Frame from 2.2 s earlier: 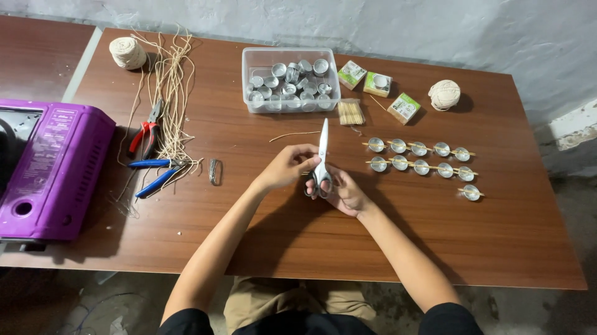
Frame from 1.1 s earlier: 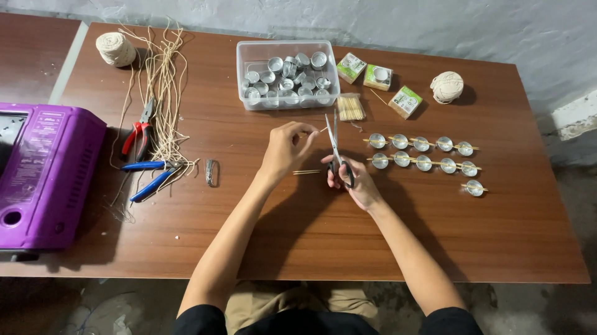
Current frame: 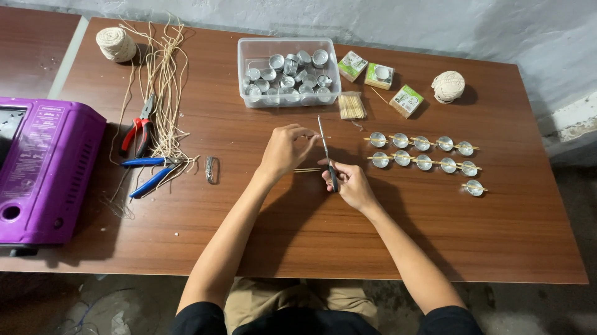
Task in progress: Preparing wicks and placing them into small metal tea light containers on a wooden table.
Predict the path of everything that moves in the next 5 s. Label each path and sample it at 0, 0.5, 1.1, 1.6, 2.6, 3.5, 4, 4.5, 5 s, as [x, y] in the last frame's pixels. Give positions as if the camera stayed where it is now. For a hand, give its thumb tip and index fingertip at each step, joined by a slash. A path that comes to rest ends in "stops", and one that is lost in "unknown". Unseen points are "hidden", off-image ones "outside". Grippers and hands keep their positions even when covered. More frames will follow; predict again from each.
black-handled scissors: [327, 157] [327, 158] [325, 159] [326, 158] [329, 161] [339, 154] [349, 147] [348, 144] [333, 144]
short length of wick string: [311, 137] [309, 137] [308, 138] [308, 137] [269, 132] stops
tiny wick offcut: hidden hidden hidden hidden hidden hidden [297, 150] [286, 155] [275, 159]
left hand: [316, 139]/[318, 137] [316, 140]/[317, 138] [314, 141]/[314, 139] [315, 138]/[315, 137] [308, 134]/[316, 117] [307, 142]/[304, 137] [282, 148]/[277, 140] [282, 158]/[278, 155] [270, 164]/[268, 157]
right hand: [320, 173]/[318, 164] [320, 173]/[318, 166] [318, 173]/[316, 167] [319, 172]/[316, 165] [334, 171]/[319, 166] [347, 170]/[324, 158] [337, 159]/[340, 141] [336, 159]/[338, 139] [343, 155]/[341, 144]

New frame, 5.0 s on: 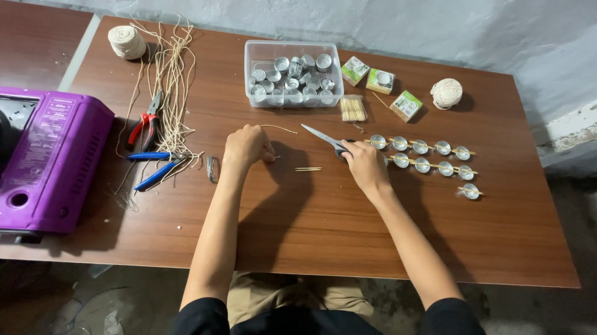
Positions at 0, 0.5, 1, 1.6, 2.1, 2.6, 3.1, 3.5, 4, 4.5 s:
black-handled scissors: [334, 143] [310, 126] [310, 127] [310, 127] [310, 127] [310, 127] [311, 128] [312, 132] [322, 153] [302, 152]
metal nail clipper: [213, 169] [213, 169] [213, 169] [213, 169] [214, 166] [216, 163] [259, 139] [272, 128] [266, 122] [278, 127]
tiny wick offcut: [277, 157] [277, 155] [307, 159] [324, 170] [319, 182] stops
left hand: [272, 161]/[270, 154] [273, 161]/[269, 154] [299, 165]/[296, 159] [304, 172]/[298, 158] [257, 161]/[257, 157] [214, 171]/[204, 170] [259, 143]/[262, 135] [270, 131]/[273, 123] [262, 127]/[259, 115] [276, 134]/[273, 122]
right hand: [343, 155]/[341, 144] [324, 134]/[320, 128] [314, 160]/[310, 157] [329, 173]/[329, 170] [324, 183]/[322, 179] [335, 149]/[331, 138] [328, 138]/[326, 129] [325, 144]/[320, 134] [324, 175]/[318, 155] [299, 171]/[296, 159]

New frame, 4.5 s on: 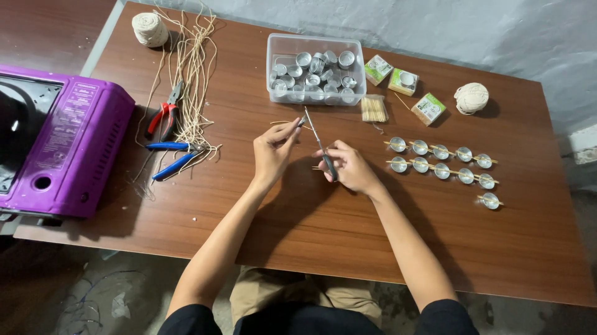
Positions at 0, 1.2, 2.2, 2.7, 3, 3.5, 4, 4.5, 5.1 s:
black-handled scissors: [323, 151] [322, 158] [322, 160] [321, 161] [321, 161] [355, 144] [352, 140] [341, 143] [314, 162]
metal nail clipper: [299, 124] [305, 137] [303, 141] [303, 143] [301, 141] [272, 118] [246, 151] [242, 153] [237, 156]
left hand: [300, 131]/[297, 118] [305, 141]/[307, 130] [301, 139]/[306, 137] [303, 139]/[306, 137] [299, 137]/[304, 134] [273, 122]/[275, 114] [249, 161]/[243, 149] [244, 164]/[237, 153] [249, 167]/[238, 150]
right hand: [319, 169]/[316, 156] [321, 171]/[315, 167] [321, 170]/[313, 169] [316, 172]/[310, 168] [316, 172]/[310, 167] [352, 155]/[345, 138] [346, 151]/[344, 132] [337, 157]/[335, 138] [312, 184]/[310, 166]

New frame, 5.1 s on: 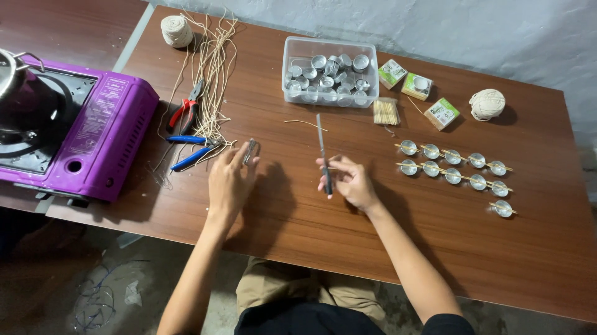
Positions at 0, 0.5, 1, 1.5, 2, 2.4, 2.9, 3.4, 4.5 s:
black-handled scissors: [324, 160] [279, 180] [213, 187] [214, 183] [211, 191] stops
pair of wooden toothpicks: [334, 167] [334, 167] [334, 167] [334, 167] [334, 167] [334, 167] [331, 166] [348, 160] [346, 158]
left hand: [260, 162]/[251, 145] [290, 205]/[279, 178] [217, 208]/[201, 181] [221, 198]/[206, 174] [335, 162]/[334, 151] [323, 122]/[321, 117] [326, 137]/[325, 132] [337, 149]/[337, 143] [344, 156]/[345, 151]
right hand: [321, 181]/[319, 164] [296, 205]/[296, 187] [341, 154]/[340, 147] [344, 155]/[349, 153] [336, 163]/[337, 171] [341, 164]/[342, 157] [336, 169]/[345, 167] [347, 165]/[347, 167] [348, 159]/[348, 154]

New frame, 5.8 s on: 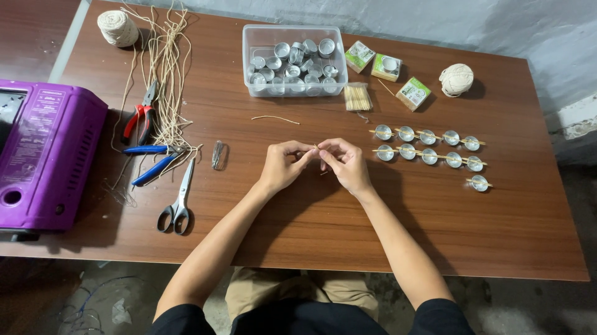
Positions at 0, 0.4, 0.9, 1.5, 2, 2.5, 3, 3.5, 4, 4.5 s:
pair of wooden toothpicks: [316, 150] [317, 151] [317, 151] [315, 150] [316, 149] [323, 149] [317, 158] [318, 165] [317, 154] [315, 152]
left hand: [316, 152]/[317, 146] [318, 152]/[318, 148] [316, 151]/[319, 147] [314, 153]/[314, 149] [315, 152]/[314, 149] [319, 158]/[319, 155] [311, 162]/[299, 160] [318, 165]/[317, 163] [317, 158]/[317, 154] [313, 154]/[312, 153]
right hand: [319, 152]/[317, 145] [323, 153]/[316, 150] [322, 150]/[319, 142] [321, 150]/[316, 148] [319, 152]/[316, 148] [324, 150]/[322, 146] [319, 159]/[319, 158] [320, 167]/[323, 165] [318, 153]/[318, 153] [320, 157]/[316, 151]

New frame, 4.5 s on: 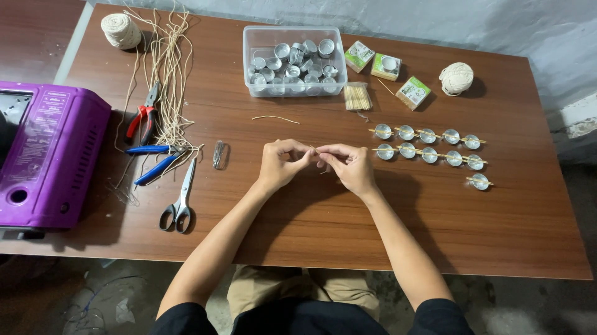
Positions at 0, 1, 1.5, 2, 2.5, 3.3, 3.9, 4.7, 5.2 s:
pair of wooden toothpicks: [315, 151] [312, 158] [312, 158] [315, 159] [315, 151] [313, 161] [319, 150] [316, 163] [317, 149]
left hand: [313, 152]/[312, 151] [309, 158]/[301, 157] [309, 159]/[305, 160] [313, 161]/[312, 159] [313, 155]/[311, 152] [308, 160]/[299, 156] [323, 158]/[312, 164] [311, 161]/[305, 160] [318, 157]/[312, 158]
right hand: [320, 155]/[316, 150] [317, 159]/[315, 155] [319, 160]/[315, 157] [316, 164]/[318, 161] [316, 158]/[315, 149] [324, 160]/[315, 158] [325, 149]/[323, 149] [321, 162]/[321, 161] [322, 151]/[321, 148]

